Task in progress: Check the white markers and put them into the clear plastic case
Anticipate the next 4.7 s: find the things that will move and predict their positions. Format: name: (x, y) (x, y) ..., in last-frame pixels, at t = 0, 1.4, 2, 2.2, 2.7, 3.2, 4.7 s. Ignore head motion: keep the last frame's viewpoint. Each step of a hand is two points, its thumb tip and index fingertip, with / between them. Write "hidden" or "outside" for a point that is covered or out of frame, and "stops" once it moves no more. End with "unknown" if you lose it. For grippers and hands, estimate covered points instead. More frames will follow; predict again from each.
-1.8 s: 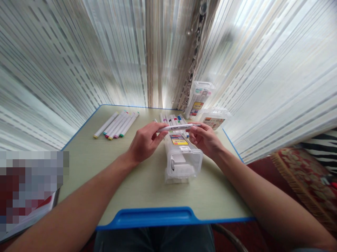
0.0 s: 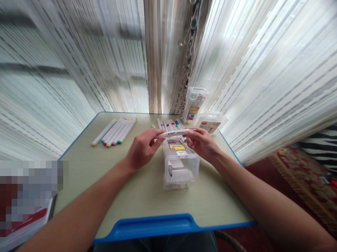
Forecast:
left hand: (164, 139)/(166, 134) (161, 135)/(161, 135) (157, 134)/(160, 139) (157, 134)/(160, 140) (160, 136)/(160, 143) (160, 136)/(160, 143) (163, 137)/(163, 133)
right hand: (187, 133)/(185, 131) (191, 130)/(189, 129) (192, 129)/(190, 128) stops

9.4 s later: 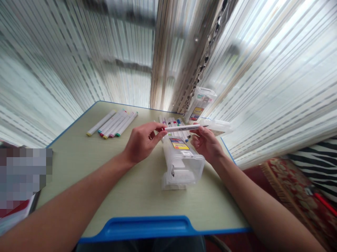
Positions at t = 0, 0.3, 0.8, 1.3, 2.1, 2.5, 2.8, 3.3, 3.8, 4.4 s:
right hand: (199, 127)/(195, 127) (199, 127)/(195, 128) (200, 126)/(193, 128) (201, 125)/(194, 130) (200, 125)/(194, 127) (199, 126)/(195, 127) (198, 128)/(194, 126) (198, 127)/(194, 128) (195, 134)/(192, 125) (195, 138)/(194, 126)

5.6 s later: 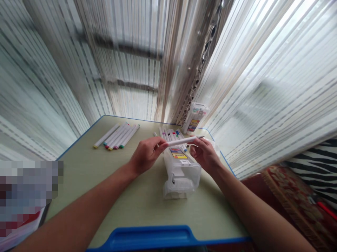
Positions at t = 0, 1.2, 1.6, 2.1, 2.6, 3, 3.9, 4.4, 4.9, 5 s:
white marker with red end: (183, 141) (222, 139) (233, 198) (189, 178) (179, 174) (178, 170) (177, 171) (177, 171) (181, 174) (183, 176)
left hand: (169, 145)/(166, 148) (160, 139)/(165, 141) (157, 137)/(163, 142) (159, 138)/(164, 143) stops
right hand: (194, 139)/(191, 142) (242, 142)/(240, 133) (241, 209)/(251, 200) (187, 192)/(191, 184) (182, 188)/(178, 182) (185, 187)/(179, 183) (177, 194)/(173, 171) (173, 194)/(170, 173) (185, 197)/(183, 192) (190, 198)/(186, 196)

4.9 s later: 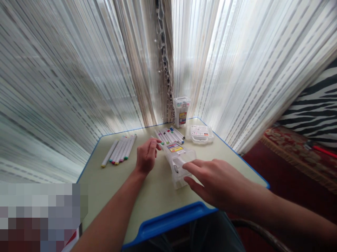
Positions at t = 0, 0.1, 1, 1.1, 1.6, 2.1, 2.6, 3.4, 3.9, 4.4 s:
white marker with red end: (181, 162) (183, 164) (262, 168) (264, 171) (257, 172) (216, 174) (199, 168) (245, 168) (227, 167) (187, 167)
right hand: (188, 179)/(187, 176) (193, 178)/(190, 178) (266, 164)/(259, 164) (260, 168)/(256, 165) (261, 165)/(255, 164) (229, 182)/(224, 175) (212, 172)/(208, 172) (254, 161)/(249, 161) (241, 166)/(241, 162) (196, 175)/(189, 170)

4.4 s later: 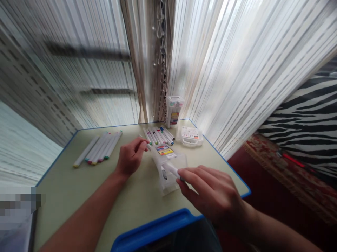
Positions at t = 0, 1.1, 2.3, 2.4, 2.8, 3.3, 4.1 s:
white marker with red end: (174, 172) (165, 171) (166, 170) (167, 170) (166, 169) (167, 173) (167, 173)
right hand: (184, 182)/(177, 177) (178, 182)/(172, 180) (178, 187)/(168, 176) (179, 189)/(168, 176) (181, 190)/(171, 181) (198, 115)/(202, 134) (173, 138)/(183, 145)

